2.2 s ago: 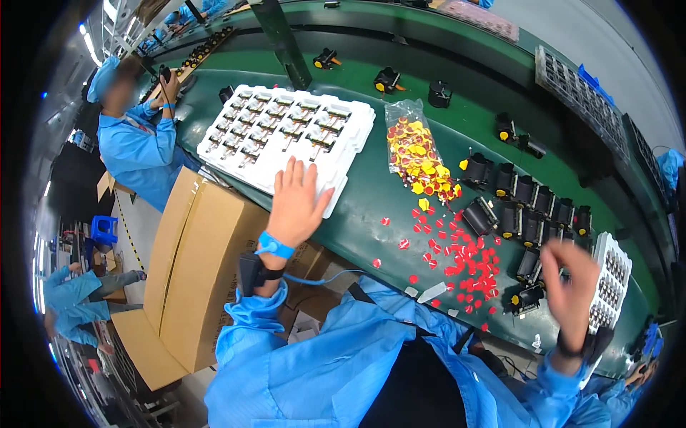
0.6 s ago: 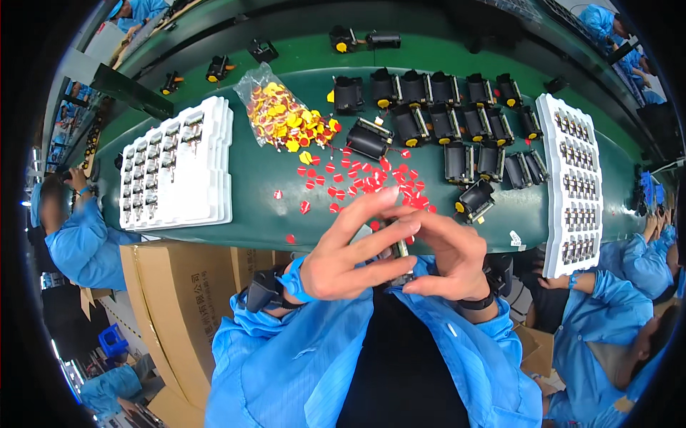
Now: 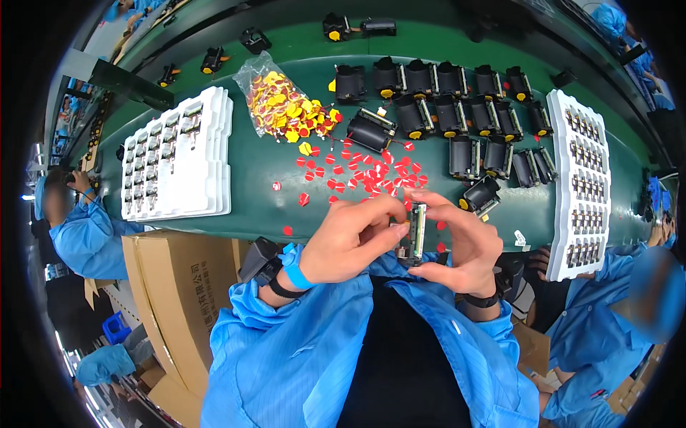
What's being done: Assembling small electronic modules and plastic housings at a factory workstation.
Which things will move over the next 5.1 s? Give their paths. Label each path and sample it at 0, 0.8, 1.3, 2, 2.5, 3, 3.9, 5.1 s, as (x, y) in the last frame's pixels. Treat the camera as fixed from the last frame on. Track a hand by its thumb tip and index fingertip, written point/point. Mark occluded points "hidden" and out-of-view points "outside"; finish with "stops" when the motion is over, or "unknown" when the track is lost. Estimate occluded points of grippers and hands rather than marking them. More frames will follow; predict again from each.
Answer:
small metal module with ribbon cable: (416, 233) (454, 231) (475, 211) (430, 226) (420, 241) (462, 221) (433, 246) (249, 197)
black plastic housing: (254, 41) (251, 48) (324, 113) (395, 226) (409, 218) (440, 226) (406, 252) (242, 207)
left hand: (401, 230)/(398, 224) (246, 41)/(245, 47) (307, 150)/(300, 118) (363, 252)/(370, 216) (383, 241)/(386, 209) (423, 264)/(440, 191) (408, 236)/(413, 210) (295, 204)/(287, 190)
right hand: (412, 270)/(423, 211) (444, 265)/(463, 213) (449, 245)/(488, 177) (431, 257)/(432, 199) (420, 255)/(403, 192) (444, 227)/(446, 221) (426, 249)/(428, 233) (318, 162)/(328, 166)

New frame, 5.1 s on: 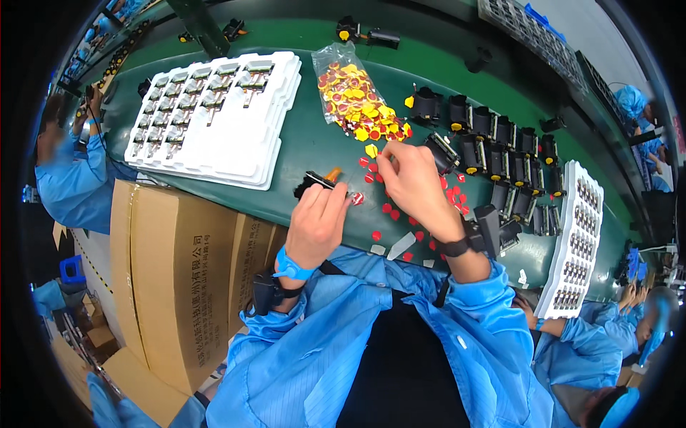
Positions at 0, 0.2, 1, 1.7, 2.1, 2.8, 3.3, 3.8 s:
small metal module with ribbon cable: (319, 180) (311, 167) (370, 177) (370, 177) (350, 184) (467, 219) (482, 230) (489, 245)
black plastic housing: (312, 188) (300, 173) (362, 185) (362, 185) (341, 190) (453, 225) (469, 230) (473, 249)
yellow adhesive disc: (371, 151) (370, 153) (466, 250) (526, 275) (461, 245) (450, 234) (465, 245) (465, 275)
left hand: (346, 201)/(346, 185) (333, 195)/(335, 176) (452, 260)/(454, 259) (456, 223)/(443, 213) (341, 209)/(335, 200) (437, 250)/(444, 228) (449, 247)/(449, 239) (448, 270)/(450, 256)
right hand: (379, 167)/(386, 173) (381, 155)/(384, 156) (469, 250)/(468, 249) (526, 278)/(527, 269) (465, 243)/(463, 236) (455, 236)/(460, 229) (455, 247)/(464, 239) (448, 271)/(468, 211)

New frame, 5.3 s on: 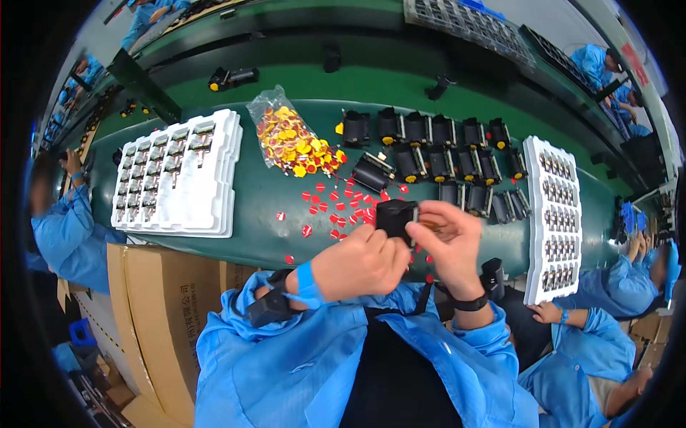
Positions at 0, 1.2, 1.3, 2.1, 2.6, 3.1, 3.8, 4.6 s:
black plastic housing: (394, 217) (445, 89) stops
black plastic housing with module: (243, 76) (243, 76) (243, 76) (243, 76) (243, 76) (243, 76) (321, 152) (418, 255)
yellow adhesive disc: (339, 128) (345, 129) (344, 126) (416, 237) (459, 253) (504, 267) (480, 252) (420, 217)
left hand: (381, 257)/(388, 243) (340, 135)/(330, 126) (342, 129)/(332, 121) (407, 251)/(411, 243) (399, 248)/(404, 243) (424, 242)/(421, 223) (225, 64)/(230, 58) (418, 272)/(423, 245)
right hand: (408, 230)/(416, 202) (445, 238)/(443, 227) (436, 249)/(435, 241) (427, 228)/(416, 246) (468, 249)/(460, 265) (512, 267)/(500, 277) (489, 250)/(480, 258) (423, 221)/(423, 224)

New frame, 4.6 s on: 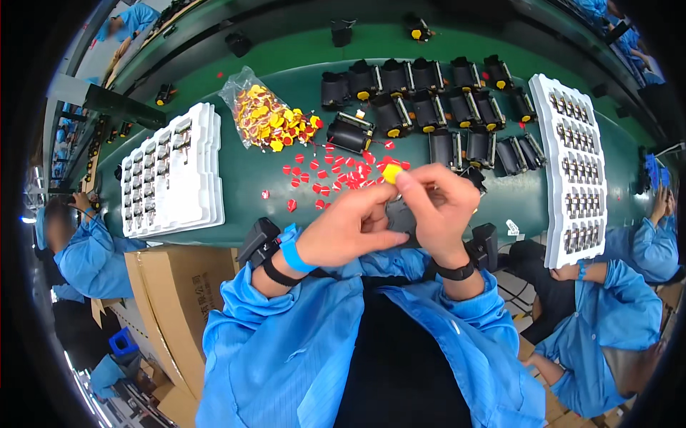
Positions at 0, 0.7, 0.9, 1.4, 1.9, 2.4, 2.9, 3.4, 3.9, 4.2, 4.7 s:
black plastic housing with module: (401, 217) (402, 193) (401, 191) (404, 193) (402, 193) (431, 186) (475, 205) (472, 202) (469, 201) (472, 204) (476, 201)
yellow adhesive disc: (392, 173) (403, 209) (401, 206) (404, 213) (395, 214) (426, 208) (458, 224) (472, 232) (458, 230) (459, 233) (468, 229)
left hand: (401, 236)/(405, 205) (397, 223)/(389, 210) (395, 226)/(398, 206) (397, 214)/(389, 213) (394, 203)/(397, 207) (426, 201)/(418, 210) (461, 203)/(458, 222) (468, 227)/(460, 228) (463, 214)/(455, 225) (464, 215)/(453, 230) (460, 208)/(449, 227)
right hand: (395, 178)/(397, 182) (411, 213)/(416, 215) (407, 209)/(416, 215) (405, 213)/(411, 198) (396, 212)/(411, 164) (438, 207)/(446, 208) (466, 231)/(473, 234) (466, 237)/(477, 238) (449, 238)/(458, 239) (454, 243)/(463, 244) (464, 238)/(474, 240)

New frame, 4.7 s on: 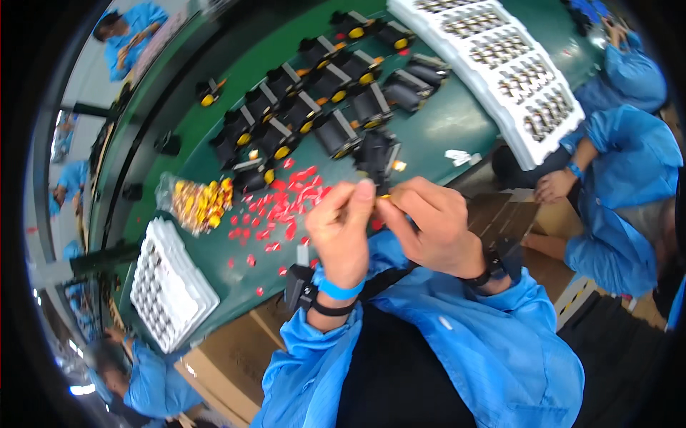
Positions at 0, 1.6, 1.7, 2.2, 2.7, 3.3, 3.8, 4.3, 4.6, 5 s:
black plastic housing: (132, 193) (132, 193) (132, 193) (132, 193) (120, 207) (214, 158) stops
black plastic housing: (167, 143) (167, 143) (167, 143) (167, 143) (167, 143) (167, 143) (154, 162) (201, 167) (191, 170) (191, 170)
left hand: (361, 184)/(369, 206) (130, 280)/(135, 280) (125, 284)/(130, 283) (117, 233)/(118, 231) (132, 204)/(124, 198) (176, 168)/(161, 155) (174, 172)/(172, 160) (197, 182)/(196, 167) (167, 205)/(159, 182) (146, 242)/(141, 224)
right hand: (385, 208)/(395, 205) (563, 55)/(558, 50) (578, 50)/(575, 46) (345, 215)/(341, 217) (324, 210)/(316, 209) (343, 247)/(331, 245) (394, 217)/(383, 216) (595, 133)/(593, 119) (601, 161)/(597, 157) (623, 112)/(622, 123)

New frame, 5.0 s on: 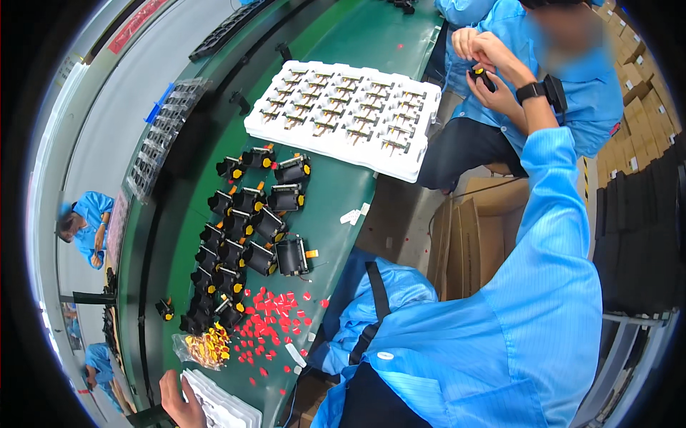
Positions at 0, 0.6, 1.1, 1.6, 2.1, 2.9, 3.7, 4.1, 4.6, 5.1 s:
yellow adhesive disc: hidden hidden hidden hidden hidden (266, 345) (287, 338) (284, 338) (308, 335) (307, 290)
left hand: (179, 383)/(170, 372) outside (211, 406)/(202, 398) (212, 402)/(203, 395) (242, 361)/(235, 361) (268, 360)/(253, 348) (288, 343)/(276, 337) (283, 346)/(286, 343) (310, 345)/(310, 338) (290, 323)/(284, 321)
right hand: (469, 45)/(477, 55) (365, 291)/(374, 295) (327, 344)/(330, 347) (315, 334)/(316, 338) (309, 342)/(308, 346) (280, 348)/(260, 342) (295, 337)/(283, 335) (287, 340)/(289, 341) (305, 332)/(312, 336) (303, 282)/(317, 291)

